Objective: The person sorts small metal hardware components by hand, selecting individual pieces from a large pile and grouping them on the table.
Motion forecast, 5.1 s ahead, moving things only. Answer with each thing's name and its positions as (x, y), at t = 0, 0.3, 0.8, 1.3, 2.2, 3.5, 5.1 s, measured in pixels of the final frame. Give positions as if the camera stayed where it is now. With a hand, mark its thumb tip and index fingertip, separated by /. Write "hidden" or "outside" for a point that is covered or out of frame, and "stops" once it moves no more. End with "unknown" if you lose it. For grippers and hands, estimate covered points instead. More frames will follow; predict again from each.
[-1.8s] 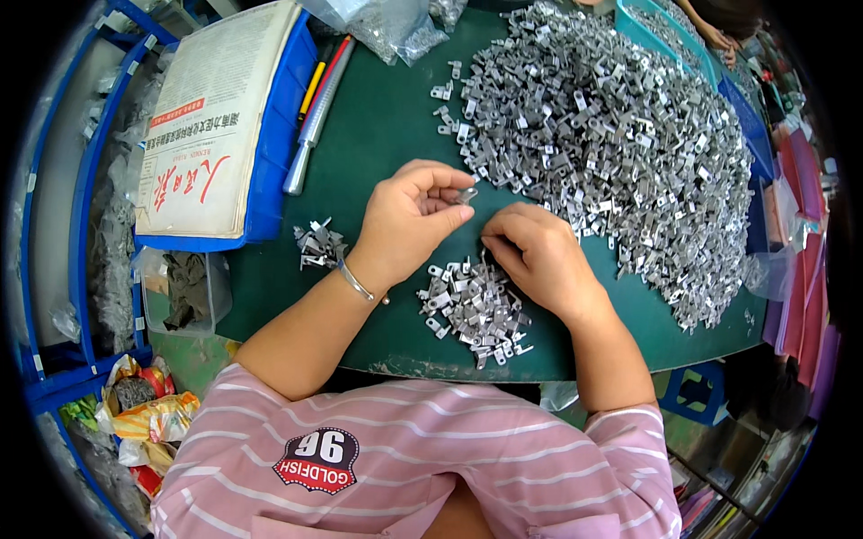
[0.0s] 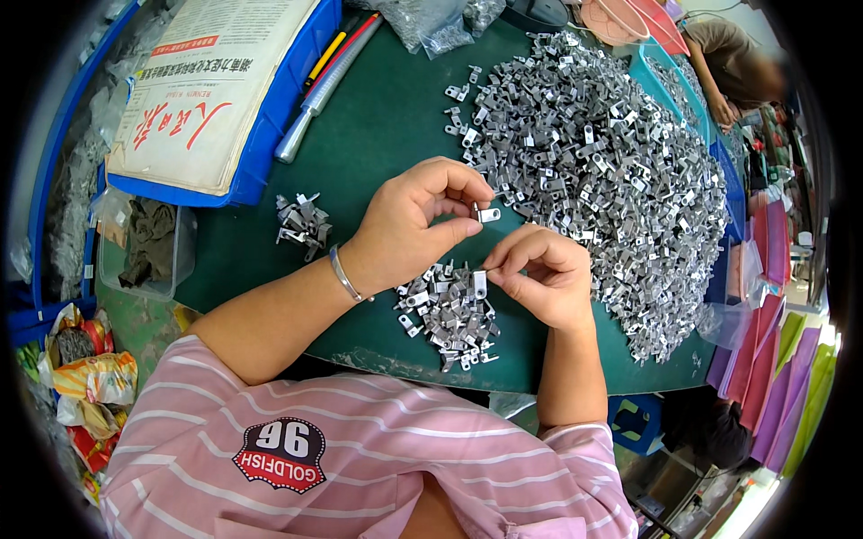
small metal bracket: (487, 214) (494, 232) hidden hidden hidden hidden hidden
small metal bracket: hidden hidden (469, 173) (484, 202) (491, 222) hidden hidden
small metal bracket: hidden hidden hidden hidden (463, 187) (474, 225) hidden
left hand: (473, 227)/(484, 196) (472, 233)/(492, 200) (467, 173)/(470, 155) (467, 206)/(471, 196) (450, 187)/(450, 178) (463, 207)/(469, 203) (476, 187)/(480, 171)
right hand: (497, 275)/(507, 271) (506, 239)/(503, 227) (487, 250)/(492, 246) (503, 213)/(492, 202) (514, 216)/(496, 211) (483, 236)/(485, 219) outside

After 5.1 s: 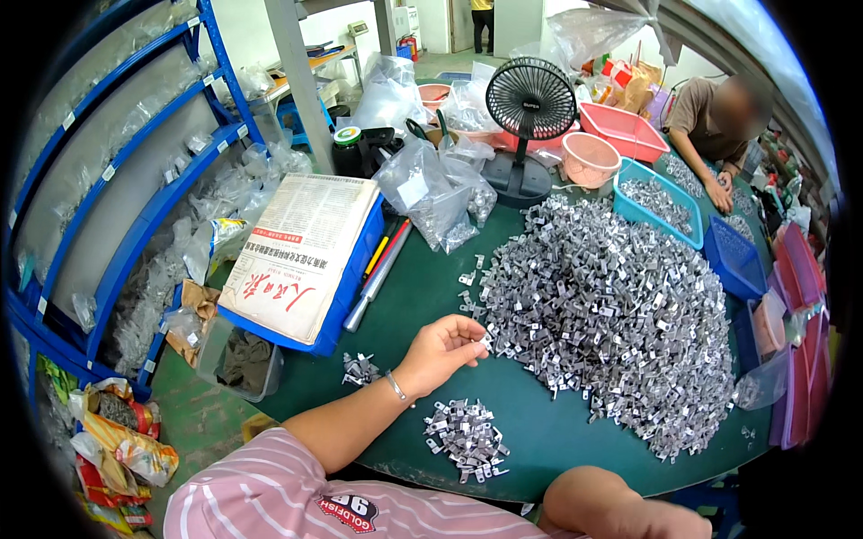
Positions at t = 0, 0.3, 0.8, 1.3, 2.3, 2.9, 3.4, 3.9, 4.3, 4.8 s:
small metal bracket: (485, 342) (492, 341) (480, 383) hidden hidden hidden hidden hidden hidden hidden
small metal bracket: hidden hidden hidden (478, 344) (487, 378) (503, 399) (421, 372) hidden hidden hidden
small metal bracket: hidden hidden hidden hidden hidden (477, 368) (408, 362) (425, 385) (403, 370) (403, 370)
small metal bracket: hidden hidden hidden hidden hidden hidden hidden hidden (499, 355) (486, 392)
left hand: (479, 345)/(483, 334) (477, 340)/(488, 332) (469, 338)/(472, 328) (470, 347)/(476, 336) (453, 353)/(458, 340) (473, 367)/(474, 361) (376, 360)/(388, 354) (406, 387)/(408, 381) (440, 420)/(443, 416) (398, 359)/(401, 350)
right hand: outside (531, 353)/(525, 341) (495, 388)/(495, 385) (490, 392)/(488, 384) (495, 386)/(499, 381) (517, 398)/(510, 401) (426, 373)/(427, 370) (430, 384)/(427, 381) (496, 359)/(498, 353) (487, 399)/(491, 383)

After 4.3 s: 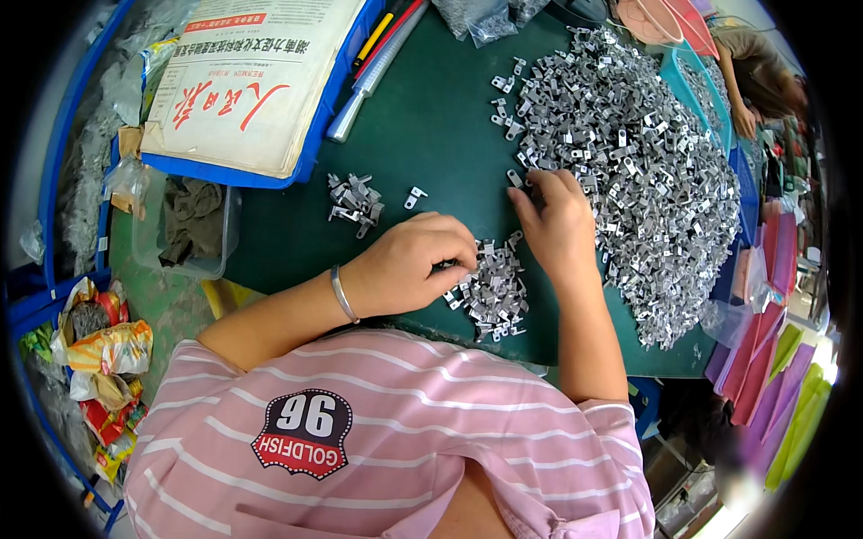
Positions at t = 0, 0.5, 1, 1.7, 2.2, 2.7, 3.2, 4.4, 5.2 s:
small metal bracket: (414, 197) (414, 197) (441, 222) (446, 241) (418, 215) (391, 192) stops
small metal bracket: (531, 189) (519, 238) (490, 277) hidden hidden hidden hidden hidden hidden
small metal bracket: hidden hidden hidden (528, 180) (522, 237) hidden hidden hidden hidden
small metal bracket: hidden hidden hidden hidden hidden (537, 183) (534, 223) hidden hidden
left hand: (460, 267)/(466, 264) (407, 181)/(414, 169) (427, 230)/(430, 219) (423, 246)/(421, 240) (342, 201)/(346, 192) (463, 277)/(470, 254) (470, 256)/(475, 232) (475, 266)/(483, 228) (478, 265)/(485, 234)
right hand: (526, 192)/(530, 186) (519, 246)/(526, 227) (501, 282)/(505, 266) (526, 185)/(526, 171) (531, 238)/(529, 218) (539, 196)/(541, 187) (542, 220)/(540, 207) (518, 200)/(518, 193) (512, 132)/(504, 119)

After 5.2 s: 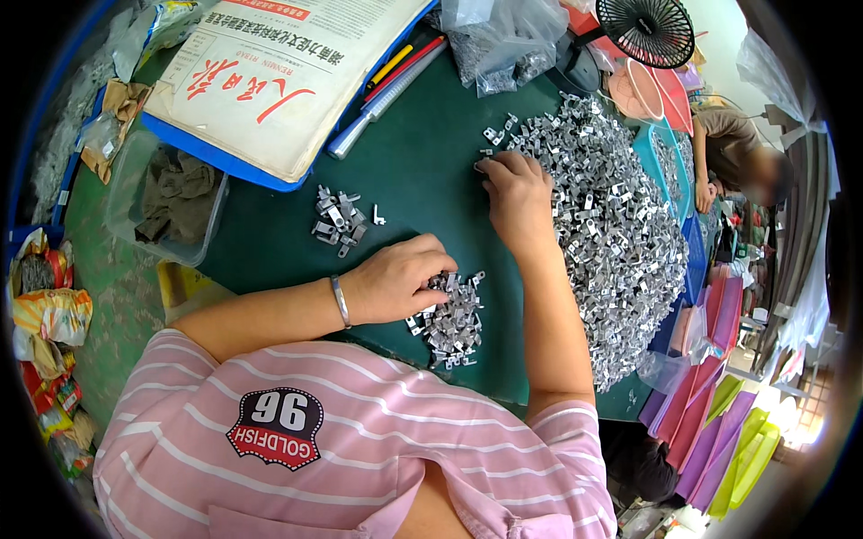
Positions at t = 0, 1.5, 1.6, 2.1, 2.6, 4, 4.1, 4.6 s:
small metal bracket: (481, 166) (496, 209) (492, 219) hidden hidden hidden hidden hidden
small metal bracket: (492, 136) (492, 136) (492, 136) (492, 133) (510, 182) hidden hidden hidden
left hand: (441, 297)/(452, 270) (439, 305)/(456, 264) (444, 307)/(457, 261) (444, 312)/(454, 275) (443, 310)/(458, 263) (433, 318)/(455, 270) (431, 318)/(455, 271) (426, 315)/(452, 271)
right hand: (493, 182)/(489, 169) (507, 209)/(499, 190) (499, 228)/(491, 215) (502, 144)/(497, 129) (515, 196)/(510, 182) (487, 293)/(492, 289) (520, 280)/(525, 277) (529, 278)/(534, 277)

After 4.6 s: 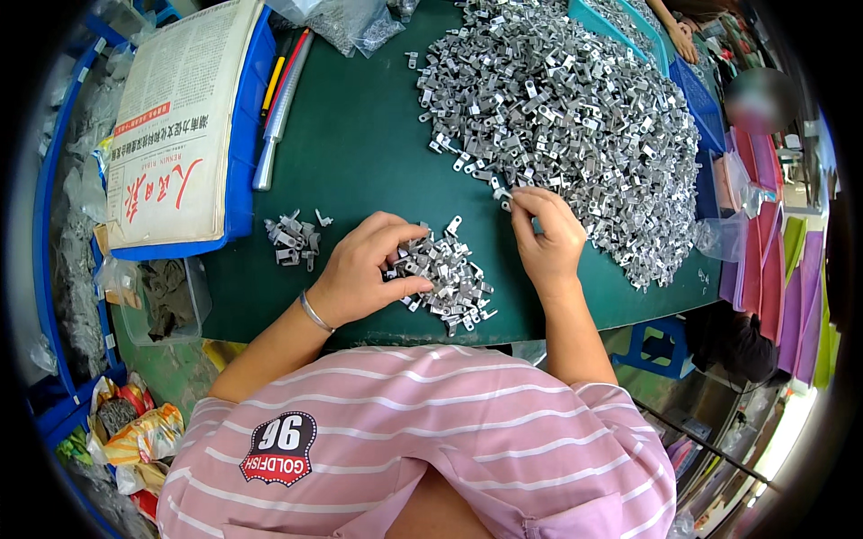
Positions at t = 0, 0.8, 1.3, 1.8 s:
small metal bracket: (503, 193) (430, 259) hidden hidden
small metal bracket: hidden hidden (496, 184) (483, 241)
left hand: (422, 287)/(425, 233) (408, 262)/(411, 245) (283, 241)/(283, 231) (370, 228)/(387, 210)
right hand: (515, 201)/(519, 198) (470, 263)/(462, 251) (502, 202)/(498, 188) (503, 232)/(489, 226)

